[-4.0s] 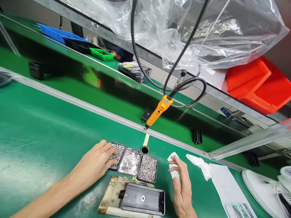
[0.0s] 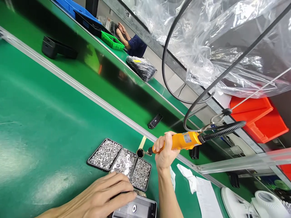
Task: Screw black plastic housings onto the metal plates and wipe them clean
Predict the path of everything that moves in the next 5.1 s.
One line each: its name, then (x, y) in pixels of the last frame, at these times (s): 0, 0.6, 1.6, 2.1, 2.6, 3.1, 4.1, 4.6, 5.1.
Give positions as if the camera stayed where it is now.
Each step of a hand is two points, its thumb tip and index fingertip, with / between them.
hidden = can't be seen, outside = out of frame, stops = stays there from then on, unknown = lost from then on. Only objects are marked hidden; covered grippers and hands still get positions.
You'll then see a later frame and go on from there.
black plastic housing: (134, 209) (132, 212) (129, 212) (141, 212) (125, 164) (128, 168) (126, 169) stops
orange electric screwdriver: (177, 142) (209, 211) outside (166, 118) stops
crumpled white wiping cloth: (172, 178) (172, 178) (172, 178) (172, 178) (168, 177) (138, 168) (139, 172) (139, 173) (140, 176)
left hand: outside/(136, 196) outside/(137, 198) (125, 216)/(138, 197) outside/(152, 199) (127, 151)/(132, 159) (126, 156)/(131, 156) (125, 156)/(130, 156) (125, 157)/(130, 155) (125, 159)/(130, 159)
right hand: (170, 132)/(169, 135) (192, 190)/(184, 191) (171, 203)/(168, 217) (180, 154)/(179, 144) (170, 180)/(167, 177) (128, 183)/(130, 166) (135, 182)/(133, 172) (126, 190)/(124, 177) (124, 192)/(122, 178)

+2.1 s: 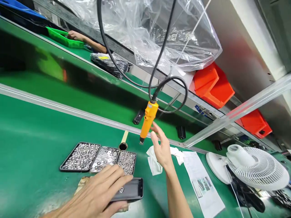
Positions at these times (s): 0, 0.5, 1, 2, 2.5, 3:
black plastic housing: (124, 190) (99, 157) (104, 159) (103, 161) stops
crumpled white wiping cloth: (154, 161) (148, 156) (109, 155) (106, 156) (105, 156) (104, 156)
left hand: (125, 197)/(132, 177) (97, 145)/(108, 151) (96, 149)/(107, 149) (95, 150)/(106, 150) (96, 151)/(105, 149) (96, 151)/(104, 151)
right hand: (153, 134)/(152, 126) (152, 158)/(149, 158) (103, 171)/(101, 156) (107, 167)/(104, 159) (97, 175)/(92, 165) (95, 177)/(89, 166)

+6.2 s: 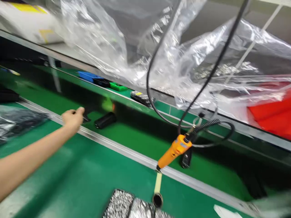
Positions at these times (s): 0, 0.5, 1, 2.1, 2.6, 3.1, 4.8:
black plastic housing: hidden (110, 170) (116, 198) (116, 210) outside outside outside

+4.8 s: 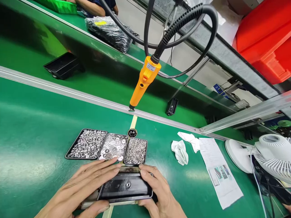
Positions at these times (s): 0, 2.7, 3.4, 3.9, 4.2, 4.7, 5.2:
orange electric screwdriver: (144, 82) (144, 82) (144, 82) (144, 82) (144, 82) (144, 82) (155, 106)
left hand: (104, 195)/(115, 171) (115, 183)/(116, 188) outside/(124, 188) (99, 174)/(117, 164) (93, 146)/(91, 142) (88, 140)/(97, 143) (90, 143)/(99, 145)
right hand: (141, 200)/(143, 172) (154, 166)/(149, 161) (154, 164)/(149, 159) (155, 165)/(149, 161) (154, 165)/(150, 160) (151, 115)/(158, 105) (143, 105)/(154, 90)

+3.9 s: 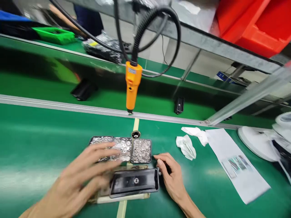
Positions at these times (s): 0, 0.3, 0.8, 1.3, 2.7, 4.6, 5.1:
orange electric screwdriver: (132, 85) (132, 85) (132, 85) (147, 104) (155, 136) (155, 114) (155, 113)
left hand: (106, 170)/(120, 161) (102, 149)/(100, 147) (96, 145)/(104, 147) (98, 146)/(106, 148) (120, 160)/(130, 151) unknown
right hand: (159, 160)/(153, 157) (158, 160)/(154, 156) (146, 113)/(153, 104) (133, 105)/(143, 90) (130, 127)/(116, 137) (131, 106)/(139, 110) (130, 106)/(138, 110)

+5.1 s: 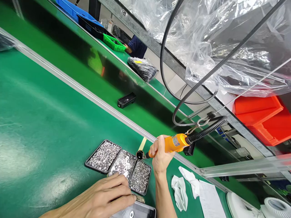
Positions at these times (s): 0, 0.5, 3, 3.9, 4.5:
black plastic housing: hidden (132, 216) hidden (120, 164) (118, 166)
orange electric screwdriver: (168, 145) (171, 145) (157, 109) stops
crumpled white wiping cloth: (179, 192) (179, 192) (179, 189) (120, 171) (119, 171)
right hand: (161, 136)/(162, 139) (164, 135)/(164, 139) (180, 185)/(174, 184) (119, 172)/(119, 159) (119, 174)/(119, 160)

